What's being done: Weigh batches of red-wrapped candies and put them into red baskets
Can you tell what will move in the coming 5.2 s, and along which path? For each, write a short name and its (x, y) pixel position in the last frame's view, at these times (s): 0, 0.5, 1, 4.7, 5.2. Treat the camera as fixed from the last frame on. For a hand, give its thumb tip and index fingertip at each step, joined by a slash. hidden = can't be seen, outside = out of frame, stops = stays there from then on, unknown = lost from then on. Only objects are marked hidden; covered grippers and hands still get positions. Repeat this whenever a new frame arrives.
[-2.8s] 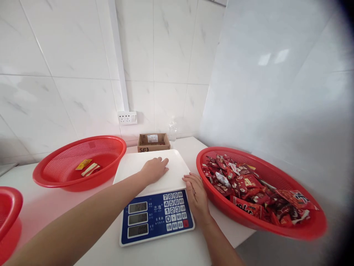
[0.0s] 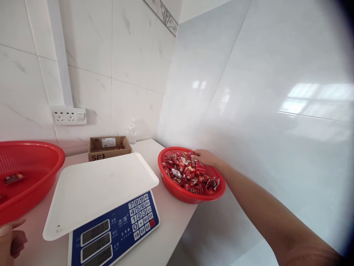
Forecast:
gold and pink candy: hidden (125, 156) (109, 172) (105, 174) (105, 174)
bright red candy packet: hidden (141, 173) (129, 179) (124, 174) (124, 174)
dark red square packet: hidden (132, 169) (121, 175) (110, 191) (110, 191)
right hand: (191, 156)/(195, 160) (125, 160)/(129, 165) (112, 169)/(113, 166) (193, 160)/(190, 160) (178, 173)/(174, 169)

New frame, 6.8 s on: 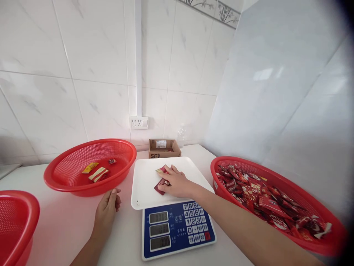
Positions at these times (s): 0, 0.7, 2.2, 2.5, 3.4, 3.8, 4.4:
small dark red candy: hidden hidden (244, 183) (243, 176) (172, 176) (172, 167) (172, 170)
right hand: (157, 188)/(157, 173) (155, 181)/(155, 171) (242, 183)/(236, 182) (238, 177)/(235, 175) (175, 180)/(169, 172) (170, 164)/(169, 159) (173, 174)/(169, 169)

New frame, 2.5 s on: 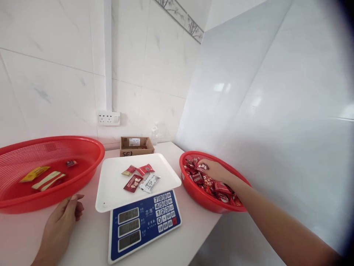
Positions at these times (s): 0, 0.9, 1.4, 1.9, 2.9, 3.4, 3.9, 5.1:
small dark red candy: (203, 166) (145, 172) (145, 164) (145, 167) stops
right hand: (199, 167)/(197, 166) (148, 176)/(142, 169) (143, 161)/(142, 156) (146, 170)/(142, 166) (125, 177)/(123, 174) (159, 155)/(159, 144) (187, 222)/(184, 223) (192, 215)/(191, 201)

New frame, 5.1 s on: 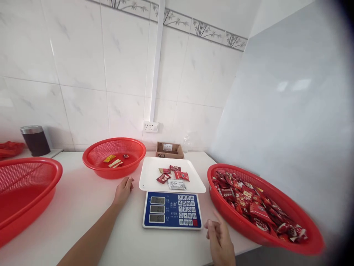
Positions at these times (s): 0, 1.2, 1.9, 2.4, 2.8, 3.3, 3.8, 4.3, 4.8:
bright red candy packet: (182, 176) (184, 171) (185, 166) (196, 169) (201, 179) (192, 172) (183, 169) (180, 167) (180, 164)
silver-white candy packet: (177, 185) (177, 185) (177, 185) (177, 185) (177, 185) (177, 185) (177, 185) (177, 185) (172, 175)
right hand: (210, 217)/(213, 208) (186, 172)/(183, 167) (187, 169)/(182, 163) (198, 170)/(199, 166) (203, 182)/(204, 176) (194, 175)/(193, 170) (186, 175)/(183, 168) (186, 174)/(184, 169) (176, 173)/(174, 175)

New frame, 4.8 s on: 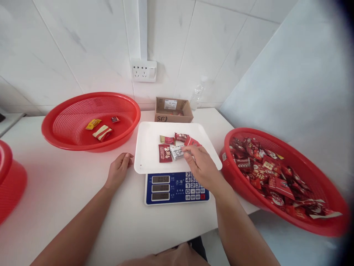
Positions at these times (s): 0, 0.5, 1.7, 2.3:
dark red square packet: (165, 153) (165, 153) (188, 151) (191, 151)
silver-white candy packet: (177, 151) (174, 158) stops
right hand: (185, 154)/(181, 152) (165, 158)/(167, 150) (190, 153)/(187, 154) (191, 149)/(188, 146)

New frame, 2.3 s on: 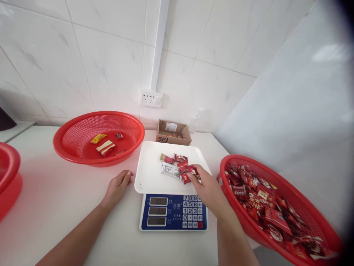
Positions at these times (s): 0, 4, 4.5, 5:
dark red square packet: (190, 174) outside stops

